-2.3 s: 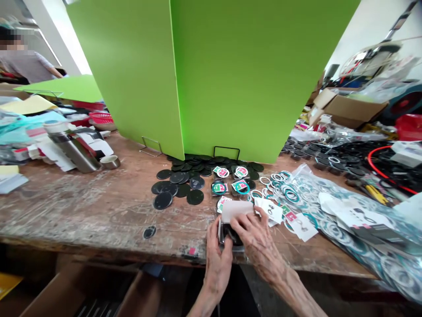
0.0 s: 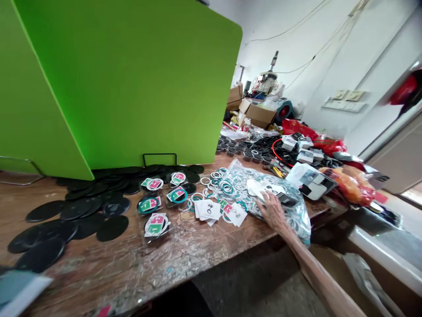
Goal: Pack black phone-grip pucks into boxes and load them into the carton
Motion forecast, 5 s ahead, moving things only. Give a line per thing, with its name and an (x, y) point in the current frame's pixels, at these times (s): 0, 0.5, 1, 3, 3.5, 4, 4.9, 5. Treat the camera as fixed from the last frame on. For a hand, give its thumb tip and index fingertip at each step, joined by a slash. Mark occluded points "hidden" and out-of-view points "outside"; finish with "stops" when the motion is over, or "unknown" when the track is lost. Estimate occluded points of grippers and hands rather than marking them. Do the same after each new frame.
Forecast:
black and white product box: (272, 192) (269, 194) (269, 194) (129, 300) (124, 295) (135, 285) (138, 289) (140, 286)
right hand: (256, 203)/(259, 194) (263, 202)/(268, 206) (271, 197)/(272, 202) (182, 276)/(150, 296) (160, 285)/(142, 285) (161, 267)/(166, 227) (153, 275)/(149, 272) (150, 274)/(149, 266)

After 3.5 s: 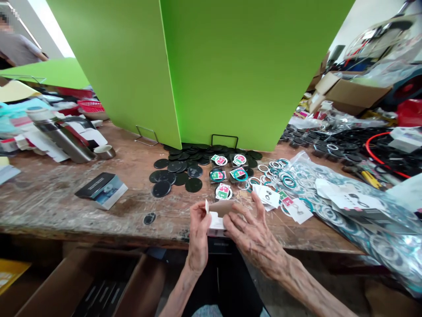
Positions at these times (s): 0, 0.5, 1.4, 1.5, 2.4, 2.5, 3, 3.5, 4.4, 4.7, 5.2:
black and white product box: (220, 222) (223, 221) (222, 224) (222, 224) (207, 226) (198, 227) (171, 225) (185, 229) (215, 204) (215, 208) (234, 210)
wrapped black phone-grip puck: (224, 192) (224, 192) (224, 192) (224, 192) (224, 192) (224, 192) (223, 200) (224, 211) (211, 211) (215, 214) (234, 213)
left hand: (210, 218)/(208, 209) (215, 232)/(216, 215) (217, 232)/(215, 210) (217, 233)/(216, 211) (204, 254)/(184, 213) (197, 249)/(173, 212) (168, 240)/(155, 212) (177, 249)/(177, 208) (219, 224)/(201, 200) (218, 228)/(211, 206) (174, 194)/(167, 187)
right hand: (234, 229)/(222, 223) (238, 217)/(238, 192) (232, 220)/(227, 217) (228, 218)/(226, 213) (225, 225)/(216, 231) (223, 220)/(213, 221) (222, 212)/(220, 197) (224, 226)/(217, 206) (224, 220)/(218, 215) (226, 230)/(212, 222) (267, 200)/(271, 191)

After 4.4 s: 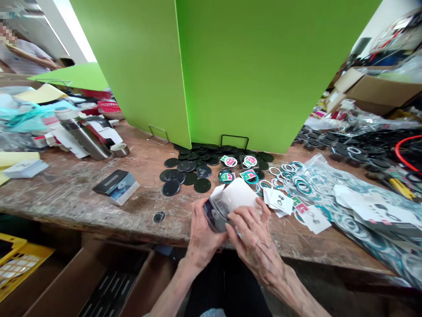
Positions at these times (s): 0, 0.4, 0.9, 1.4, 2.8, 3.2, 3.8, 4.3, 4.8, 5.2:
black and white product box: (226, 206) (225, 210) (245, 213) (245, 213) (244, 208) (246, 211) (245, 217) (245, 218) (184, 209) (139, 190)
wrapped black phone-grip puck: (222, 212) (226, 216) (244, 216) (244, 216) (237, 213) (244, 215) hidden hidden hidden hidden
flat black disc: (171, 188) (171, 188) (172, 189) (178, 181) hidden hidden hidden hidden hidden hidden
white instruction card: (281, 202) (281, 202) (281, 202) (295, 193) hidden hidden hidden hidden hidden hidden
left hand: (229, 227)/(211, 201) (228, 231)/(221, 207) (184, 193)/(178, 186) (181, 175)/(180, 175) (239, 212)/(236, 203) (236, 222)/(237, 207) (236, 230)/(240, 211) (231, 224)/(241, 217) (182, 222)/(181, 212) (160, 206)/(156, 198)
right hand: (235, 223)/(229, 218) (237, 235)/(223, 224) (280, 204)/(284, 195) (300, 189)/(299, 190) (247, 218)/(242, 209) (261, 215)/(260, 197) (254, 230)/(250, 211) (256, 229)/(248, 213) (203, 231)/(202, 208) (168, 226)/(159, 214)

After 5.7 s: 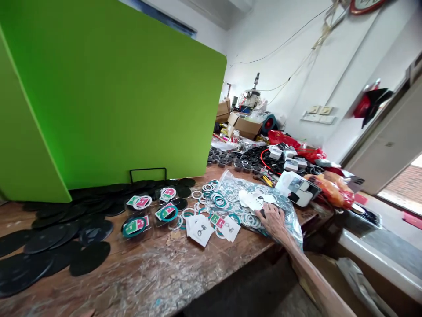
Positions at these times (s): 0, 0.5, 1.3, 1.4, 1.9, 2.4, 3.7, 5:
right hand: (258, 211)/(260, 205) (264, 208)/(262, 211) (185, 297)/(157, 286) (184, 307)/(161, 301) outside/(142, 312) (167, 291)/(139, 310) (156, 298)/(154, 261) (157, 292)/(154, 302)

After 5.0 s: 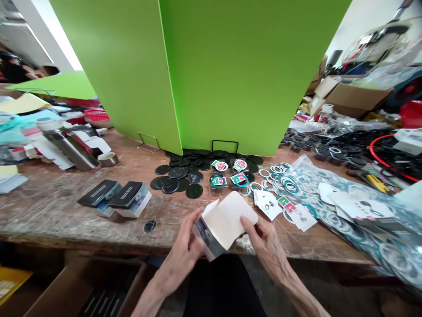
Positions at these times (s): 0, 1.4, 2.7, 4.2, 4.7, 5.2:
black and white product box: (222, 226) (202, 230) (226, 215) (232, 213) stops
wrapped black phone-grip puck: (239, 180) (231, 223) (226, 219) (231, 219) (235, 226) (224, 217)
flat black disc: (194, 191) (194, 191) (194, 191) (236, 172) (229, 213) hidden
white instruction card: (269, 205) (269, 205) (262, 200) (248, 168) hidden hidden
left hand: (210, 238)/(204, 212) (200, 252)/(201, 210) (231, 239)/(217, 209) (227, 174)/(225, 172) (228, 220)/(225, 209) (226, 220)/(218, 207)
right hand: (240, 223)/(235, 229) (238, 240)/(225, 214) (261, 214)/(255, 200) (248, 169)/(247, 168) (243, 211)/(231, 210) (236, 229)/(229, 217)

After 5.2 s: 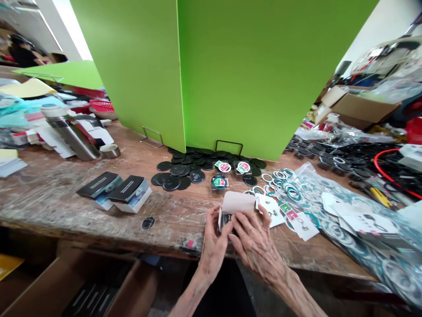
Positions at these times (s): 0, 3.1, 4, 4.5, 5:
black and white product box: (235, 216) (150, 197) stops
black and white product box: (366, 220) (395, 225) (239, 259) (242, 278) (249, 269)
left hand: (229, 223)/(221, 209) (210, 228)/(208, 221) (226, 239)/(225, 239) (231, 239)/(229, 239) (256, 277)/(248, 235)
right hand: (239, 233)/(232, 221) (380, 234)/(369, 230) (254, 250)/(238, 227) (264, 264)/(248, 250) (259, 254)/(247, 244)

